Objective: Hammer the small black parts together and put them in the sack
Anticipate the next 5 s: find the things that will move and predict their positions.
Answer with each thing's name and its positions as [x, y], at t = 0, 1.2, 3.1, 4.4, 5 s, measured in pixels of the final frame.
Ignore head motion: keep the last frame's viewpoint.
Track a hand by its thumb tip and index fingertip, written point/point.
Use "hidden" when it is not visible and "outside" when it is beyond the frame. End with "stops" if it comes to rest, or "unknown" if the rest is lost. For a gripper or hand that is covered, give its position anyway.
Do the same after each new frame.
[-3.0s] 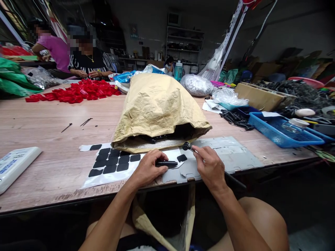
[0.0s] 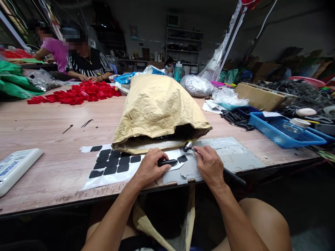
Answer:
small black plastic part: hidden hidden hidden [163, 139] [166, 162]
left hand: [169, 165]/[168, 162] [164, 168]/[168, 163] [175, 217]/[178, 206] [159, 144]/[161, 140] [164, 166]/[165, 160]

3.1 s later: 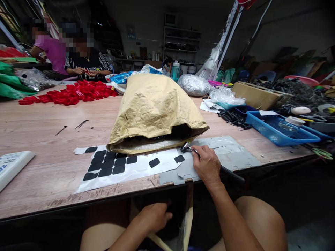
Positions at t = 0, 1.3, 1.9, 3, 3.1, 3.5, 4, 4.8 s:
small hammer with black handle: [190, 149] [190, 150] [190, 150] [169, 165] [174, 161] [182, 159] [190, 150] [191, 151]
small black plastic part: hidden [160, 140] [163, 163] [160, 164] [163, 163] [165, 164] [163, 163] hidden
left hand: [173, 218]/[176, 206] [156, 144]/[158, 140] [161, 167]/[162, 161] [165, 167]/[165, 165] [165, 167]/[166, 164] [165, 167]/[166, 164] [163, 167]/[163, 163] [168, 214]/[171, 209]
right hand: [195, 152]/[192, 148] [195, 152]/[192, 148] [195, 153]/[193, 148] [181, 170]/[171, 160] [183, 169]/[174, 159] [189, 165]/[183, 155] [197, 154]/[193, 149] [197, 154]/[193, 149]

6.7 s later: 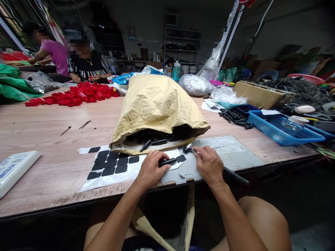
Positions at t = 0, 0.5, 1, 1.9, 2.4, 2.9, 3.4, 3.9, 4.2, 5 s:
small hammer with black handle: [192, 151] [178, 160] [181, 158] [192, 149] stops
small black plastic part: [167, 162] [167, 162] [168, 162] [168, 161] [171, 160] [171, 159] [187, 225] hidden hidden hidden
small black plastic part: [146, 146] [146, 146] [146, 146] [146, 146] [146, 146] [146, 146] [146, 146] [146, 146] [146, 146] [165, 160]
left hand: [168, 165]/[169, 161] [168, 166]/[169, 161] [168, 165]/[170, 161] [168, 162]/[170, 161] [168, 158]/[168, 164] [168, 156]/[165, 166] [190, 234]/[194, 231] [168, 204]/[171, 192] [183, 202]/[185, 202] [166, 162]/[166, 159]
right hand: [198, 153]/[194, 148] [185, 166]/[178, 156] [188, 165]/[180, 156] [198, 153]/[194, 148] stops

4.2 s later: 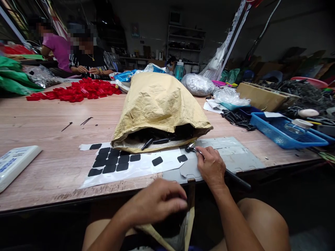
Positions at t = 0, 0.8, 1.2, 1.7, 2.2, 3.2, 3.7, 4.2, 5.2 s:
small hammer with black handle: [194, 150] [193, 150] [195, 148] [177, 159] [182, 159] [194, 149] stops
small black plastic part: [147, 144] [167, 159] [168, 161] [166, 161] [167, 161] [169, 158] [194, 230] hidden hidden
small black plastic part: [161, 142] [161, 142] [161, 142] [161, 142] [161, 142] [161, 142] [161, 142] [161, 142] [168, 156]
left hand: [184, 202]/[187, 202] [168, 162]/[168, 158] [170, 164]/[169, 160] [168, 165]/[168, 162] [169, 165]/[169, 161] [166, 155]/[162, 165] [187, 222]/[188, 223] [168, 205]/[171, 194] [167, 158]/[166, 156]
right hand: [200, 153]/[197, 148] [200, 153]/[197, 149] [202, 153]/[197, 146] [185, 166]/[177, 156] [190, 165]/[182, 156] [199, 153]/[196, 148] stops

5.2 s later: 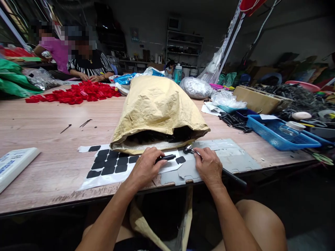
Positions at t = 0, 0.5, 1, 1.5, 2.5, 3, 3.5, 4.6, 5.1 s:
small hammer with black handle: [192, 151] [194, 150] [172, 162] [179, 159] [188, 154] [188, 153] [188, 153] stops
small black plastic part: [166, 158] [165, 162] [161, 163] [164, 163] [168, 164] hidden hidden hidden hidden
small black plastic part: hidden hidden hidden hidden hidden hidden hidden [171, 158] [167, 165]
left hand: [165, 159]/[164, 158] [166, 165]/[165, 162] [166, 166]/[164, 164] [165, 166]/[165, 163] [167, 163]/[164, 171] [165, 199]/[167, 191] [175, 222]/[176, 216] [169, 160]/[169, 159] [166, 169]/[165, 164]
right hand: [197, 154]/[194, 150] [198, 155]/[193, 149] [180, 169]/[172, 159] [186, 165]/[179, 156] [193, 156]/[191, 151] [193, 156]/[190, 151] [193, 156]/[191, 151] [193, 156]/[191, 151] [195, 156]/[191, 147]

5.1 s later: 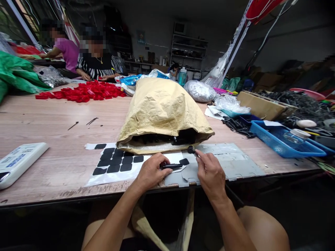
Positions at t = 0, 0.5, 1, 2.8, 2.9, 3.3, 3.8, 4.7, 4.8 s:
small hammer with black handle: [195, 153] [176, 164] [191, 158] [198, 154] [198, 154] [198, 154] [198, 154] [187, 161] [179, 164]
small black plastic part: hidden hidden hidden hidden hidden hidden [181, 147] [169, 164] [167, 163]
left hand: [170, 170]/[170, 166] [170, 170]/[170, 169] [169, 170]/[169, 166] [165, 206]/[169, 200] [172, 221]/[175, 220] [183, 147]/[184, 145] [182, 151]/[179, 149] [171, 167]/[172, 164] [171, 167]/[172, 165]
right hand: [200, 158]/[195, 150] [185, 172]/[177, 162] [196, 163]/[191, 153] [202, 157]/[200, 153] [203, 157]/[200, 152] [202, 157]/[200, 153] [203, 157]/[200, 152] [192, 165]/[186, 157] [186, 169]/[180, 161]

